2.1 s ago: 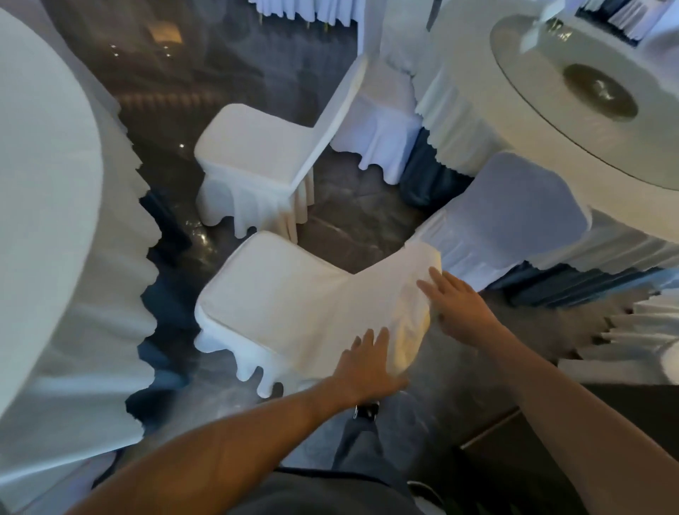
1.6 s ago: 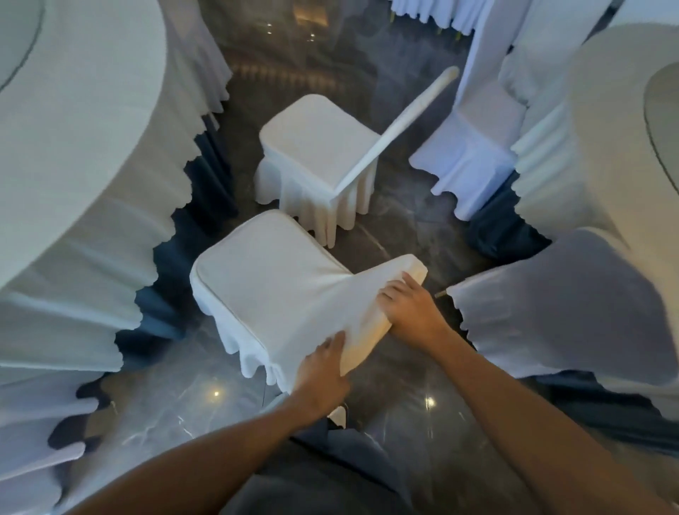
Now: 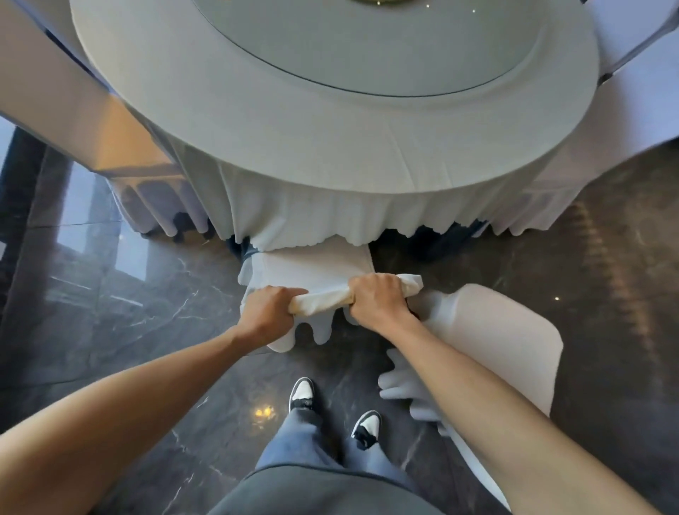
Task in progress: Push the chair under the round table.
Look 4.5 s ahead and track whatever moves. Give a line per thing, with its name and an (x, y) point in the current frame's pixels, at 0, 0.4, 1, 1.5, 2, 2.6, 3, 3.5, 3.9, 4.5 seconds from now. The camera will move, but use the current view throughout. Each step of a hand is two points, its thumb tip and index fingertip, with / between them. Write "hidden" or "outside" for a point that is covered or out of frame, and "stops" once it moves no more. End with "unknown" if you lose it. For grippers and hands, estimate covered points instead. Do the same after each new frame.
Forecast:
white-covered banquet chair: (316, 289) (315, 274) (333, 262) (327, 265) stops
white-covered banquet chair: (493, 366) (493, 366) (493, 366) (493, 366) (493, 366) (487, 379) (490, 307) (477, 257) (465, 276) (453, 257)
left hand: (282, 314)/(304, 300) (279, 284)/(305, 272) (299, 261)/(323, 254) (448, 343)/(440, 287) outside/(577, 503) (549, 473)/(563, 455) (541, 343)/(552, 339) (516, 259)/(522, 255) (513, 290)/(513, 279) (487, 258)/(495, 247)
right hand: (358, 298)/(354, 294) (353, 276)/(351, 272) (376, 264)/(373, 248) (486, 362)/(484, 319) outside/(612, 481) outside/(619, 500) (625, 378)/(604, 359) (593, 272)/(578, 264) (586, 299)/(567, 287) (554, 259)/(543, 254)

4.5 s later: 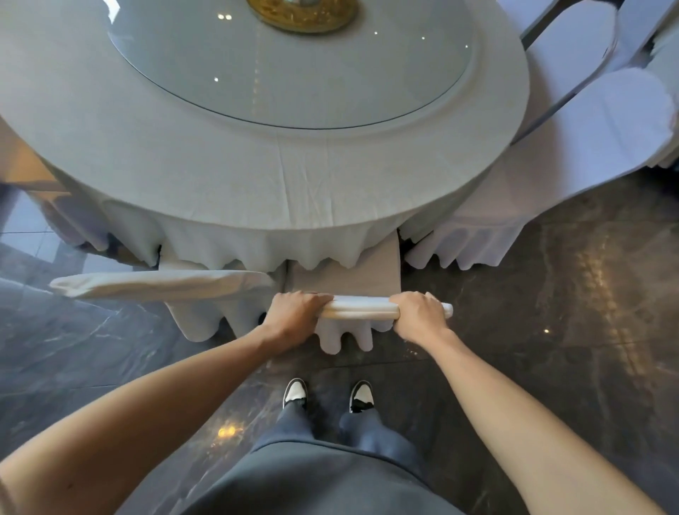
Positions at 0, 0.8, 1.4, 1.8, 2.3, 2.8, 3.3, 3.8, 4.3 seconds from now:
white-covered banquet chair: (202, 292) (203, 293) (196, 302) (195, 303) (190, 301) (186, 299) (196, 296) (274, 280) hidden
white-covered banquet chair: (350, 297) (357, 292) (354, 293) (350, 293) (350, 294) (352, 295) (353, 295) (369, 301) (369, 301)
left hand: (314, 315)/(331, 301) (175, 297)/(198, 287) (166, 309)/(187, 298) (181, 309)/(196, 300) (205, 307)/(213, 304) (214, 305)/(218, 303) (293, 295)/(299, 288) (449, 265)/(447, 250) (589, 198)/(573, 173)
right hand: (397, 319)/(390, 311) (360, 305)/(354, 299) (356, 311)/(352, 303) (342, 309)/(338, 301) (330, 306)/(320, 294) (333, 310)/(324, 297) (336, 304)/(340, 307) (506, 290)/(495, 281) (624, 214)/(612, 199)

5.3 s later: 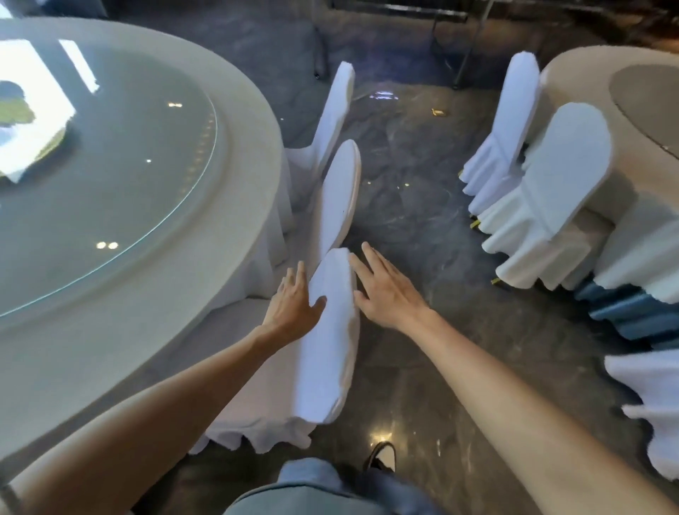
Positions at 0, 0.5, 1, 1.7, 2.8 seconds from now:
white-covered banquet chair: (292, 366) (292, 366) (292, 366) (290, 353) (287, 350)
left hand: (327, 292)/(301, 258) (340, 227)/(306, 212) (327, 216)/(301, 216) (349, 264)/(339, 267) (349, 250)/(339, 256)
right hand: (361, 284)/(358, 247) (364, 205)/(350, 176) (355, 199)/(338, 190) (357, 186)/(350, 192) (367, 183)/(355, 190)

